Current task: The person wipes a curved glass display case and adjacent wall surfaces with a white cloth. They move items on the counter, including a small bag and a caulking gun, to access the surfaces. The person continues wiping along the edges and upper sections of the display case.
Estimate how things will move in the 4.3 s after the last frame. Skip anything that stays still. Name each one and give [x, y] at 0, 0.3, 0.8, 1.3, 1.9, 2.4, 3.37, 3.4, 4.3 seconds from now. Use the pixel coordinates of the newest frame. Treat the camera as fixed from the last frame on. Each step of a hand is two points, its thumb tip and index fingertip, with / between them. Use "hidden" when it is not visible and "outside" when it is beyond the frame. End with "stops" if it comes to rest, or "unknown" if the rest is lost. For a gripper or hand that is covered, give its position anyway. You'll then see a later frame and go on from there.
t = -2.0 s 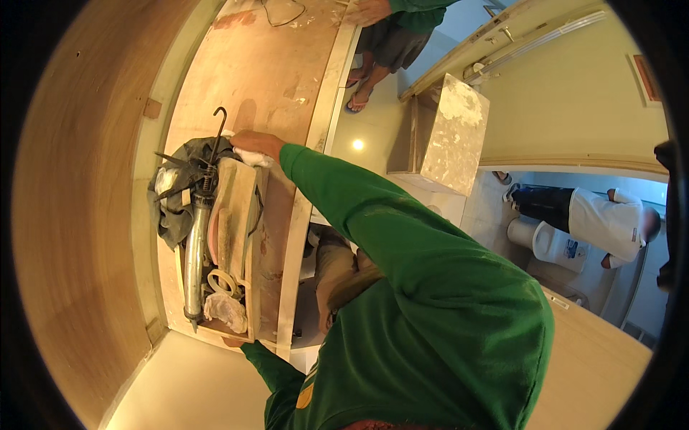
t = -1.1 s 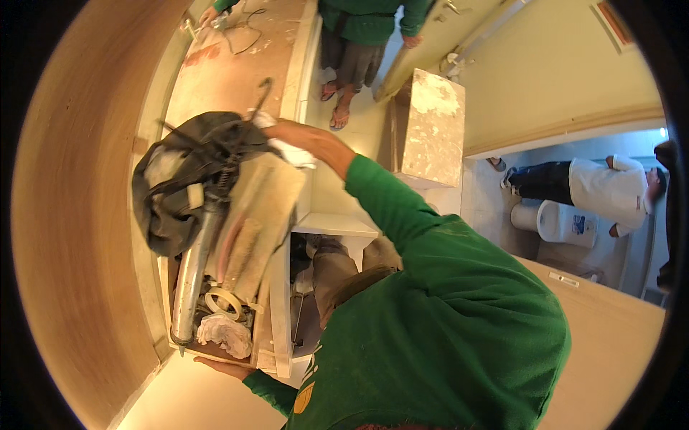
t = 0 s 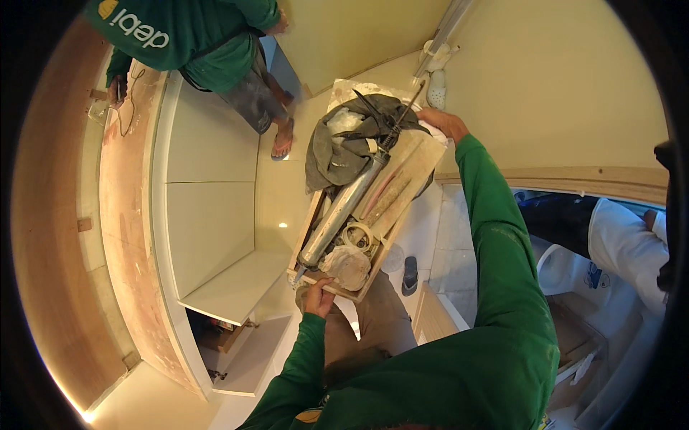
wooden tool tray with caulking gun and bag: [364, 199] [366, 193] [360, 194] [366, 191] [326, 220] stops
white cloth: [435, 131] [418, 120] [411, 243] [406, 207] [413, 250] [341, 317] [249, 314] [245, 311] [205, 349]
white cabinet door: [256, 353] [256, 353] [256, 353] [256, 353] [256, 353] [256, 353] [191, 334] [192, 333] [181, 339]
white cabinet door: [237, 287] [237, 287] [237, 287] [237, 287] [237, 287] [237, 287] [237, 287] [237, 287] [167, 323]
left hand: [329, 279]/[329, 274] [340, 270]/[341, 266] [265, 236]/[270, 230] [313, 194]/[324, 195] [312, 218]/[310, 208] [247, 334]/[256, 337] [194, 349]/[195, 339] [198, 349]/[198, 340] [237, 367]/[239, 362]
right hand: [411, 118]/[408, 126] [397, 106]/[396, 110] [418, 220]/[418, 215] [408, 192]/[405, 195] [422, 231]/[430, 227] [334, 315]/[338, 310] [230, 307]/[232, 298] [226, 305]/[228, 295] [195, 352]/[194, 341]

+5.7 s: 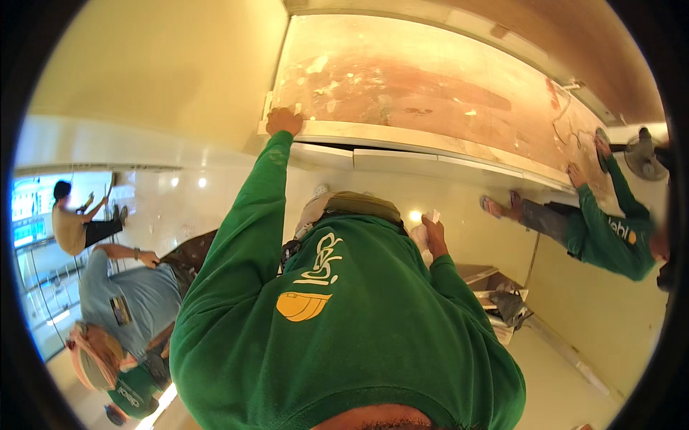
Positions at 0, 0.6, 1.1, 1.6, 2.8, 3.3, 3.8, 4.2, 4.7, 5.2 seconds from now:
white cloth: [421, 233] [406, 226] [400, 225] [399, 231] [380, 165] [393, 175] [381, 174] [382, 177] [403, 190] [409, 199]
small strip of masking tape: hidden [297, 149] [305, 152] [314, 155] [357, 154] [369, 165] [366, 163] [366, 169] hidden hidden
left hand: [300, 114]/[285, 116] [295, 156]/[292, 156] [279, 218]/[276, 215] [309, 166]/[318, 151] [366, 159]/[370, 157] [365, 169]/[370, 164] [362, 157]/[369, 157] [367, 164]/[371, 165] [324, 99]/[323, 87] [322, 91]/[322, 88]
right hand: [424, 214]/[424, 215] [408, 208]/[410, 208] [402, 206]/[406, 209] [402, 212]/[409, 216] [366, 165]/[377, 154] [381, 165]/[386, 163] [366, 170]/[372, 164] [365, 173]/[373, 166] [393, 184]/[400, 181] [401, 194]/[407, 195]

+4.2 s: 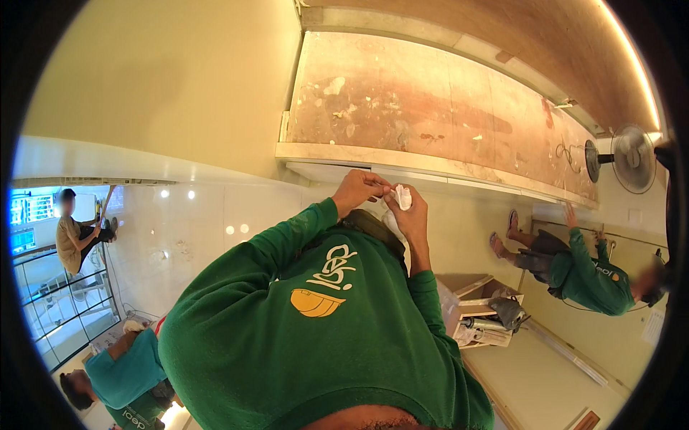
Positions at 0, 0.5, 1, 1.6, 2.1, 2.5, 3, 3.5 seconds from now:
white cloth: [402, 199] [416, 209] [422, 218] [409, 201] [401, 200] [414, 204] [410, 204] [415, 211]
small strip of masking tape: [385, 191] hidden hidden [400, 188] [390, 192] [402, 191] [398, 196] [386, 187]
left hand: [387, 187]/[389, 187] [337, 118]/[335, 106] [335, 109]/[335, 106] [401, 181]/[407, 185] [391, 190]/[396, 190] [398, 185]/[402, 186] [397, 193]/[403, 192] [385, 181]/[391, 189]
right hand: [386, 195]/[393, 188] [408, 204]/[413, 201] [415, 213]/[419, 213] [406, 197]/[410, 190] [399, 199]/[404, 191] [401, 196]/[407, 189] [400, 199]/[404, 192] [403, 205]/[409, 193]

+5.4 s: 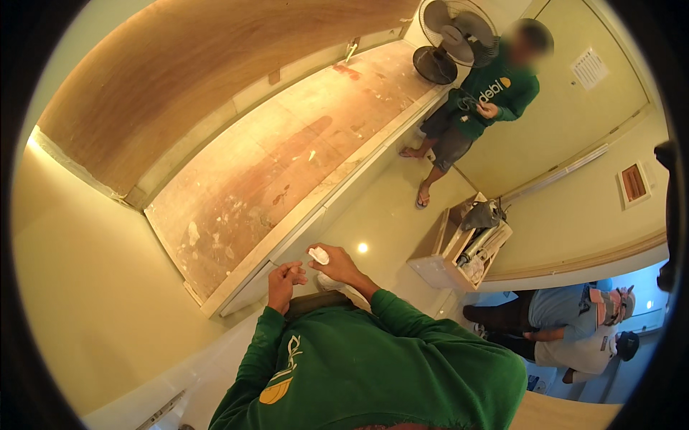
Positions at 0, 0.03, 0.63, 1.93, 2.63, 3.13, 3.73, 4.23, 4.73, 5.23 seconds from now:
white cloth: [320, 256] [320, 256] [352, 256] [313, 245] [351, 242] [398, 170] [397, 115] [411, 121] [408, 170] [395, 147]
small strip of masking tape: [278, 266] [277, 265] hidden [234, 275] [233, 283] [233, 288] [261, 267] [278, 254] [324, 180] [383, 148]
left hand: [295, 266]/[300, 267] [294, 266]/[300, 267] [281, 258]/[287, 269] [237, 281]/[244, 276] [244, 288]/[232, 273] [241, 295]/[227, 278] [267, 273]/[250, 262] [284, 257]/[272, 252] [329, 181]/[324, 177] [380, 147]/[384, 149]
right hand: [309, 264]/[310, 251] [310, 263]/[312, 250] [342, 259]/[347, 251] [305, 252]/[309, 244] [349, 226]/[355, 226] [395, 155]/[400, 156] [391, 110]/[392, 104] [412, 106]/[412, 107] [405, 156]/[405, 157] [389, 148]/[389, 146]

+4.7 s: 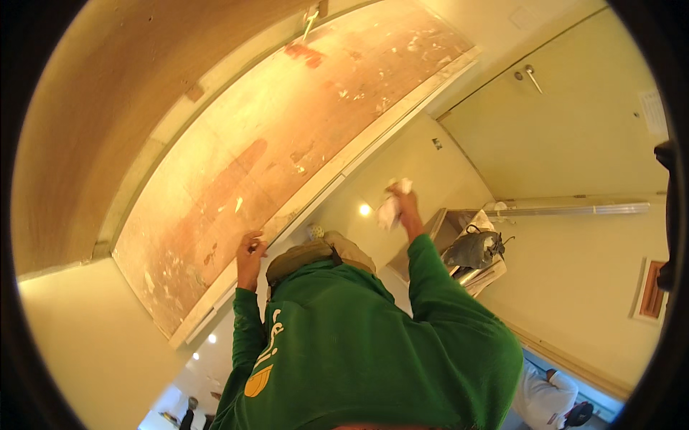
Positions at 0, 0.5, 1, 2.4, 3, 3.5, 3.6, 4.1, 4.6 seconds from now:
white cloth: [391, 207] [354, 212] [339, 224] [495, 198] [498, 177] [500, 161] [505, 158] [512, 138] [506, 156]
small strip of masking tape: [259, 240] [335, 212] hidden [446, 53] hidden hidden hidden [505, 118] hidden
left hand: [264, 242]/[262, 233] [329, 213]/[341, 207] [323, 201]/[326, 191] [444, 54]/[446, 50] [456, 62]/[452, 58] [467, 113]/[465, 110] [474, 118]/[472, 116] [504, 118]/[505, 119] [460, 48]/[461, 52]
right hand: [390, 188]/[392, 186] [342, 216]/[345, 208] [342, 227]/[333, 213] [495, 185]/[496, 188] [498, 165]/[500, 169] [497, 153]/[500, 158] [502, 150]/[504, 155] [508, 131]/[511, 133] [501, 150]/[504, 152]

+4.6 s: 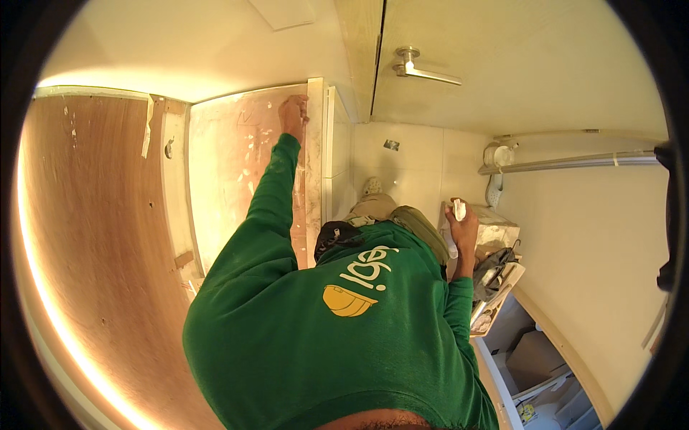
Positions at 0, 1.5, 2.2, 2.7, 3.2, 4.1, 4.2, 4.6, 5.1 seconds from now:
white cloth: [458, 212] [446, 203] [331, 128] [314, 116] [319, 127] [330, 138] [333, 134] [332, 111] [338, 122]
long pale wooden strip: [313, 204] [313, 204] [313, 204] [318, 166] [327, 150] [290, 295] [287, 311] [305, 375] [281, 241]
left hand: [300, 100]/[307, 99] [328, 93]/[304, 89] [311, 114]/[300, 114] [297, 188]/[297, 188] [295, 156]/[291, 151] [314, 132]/[305, 117] [314, 129]/[306, 121] [322, 176]/[293, 171] [327, 246]/[319, 244]
right hand: [448, 210]/[454, 201] [437, 202]/[444, 193] [335, 100]/[331, 105] [318, 110]/[326, 102] [323, 100]/[327, 103] [304, 121]/[322, 107] [308, 115]/[320, 109] [308, 99]/[325, 100] [317, 97]/[327, 96]

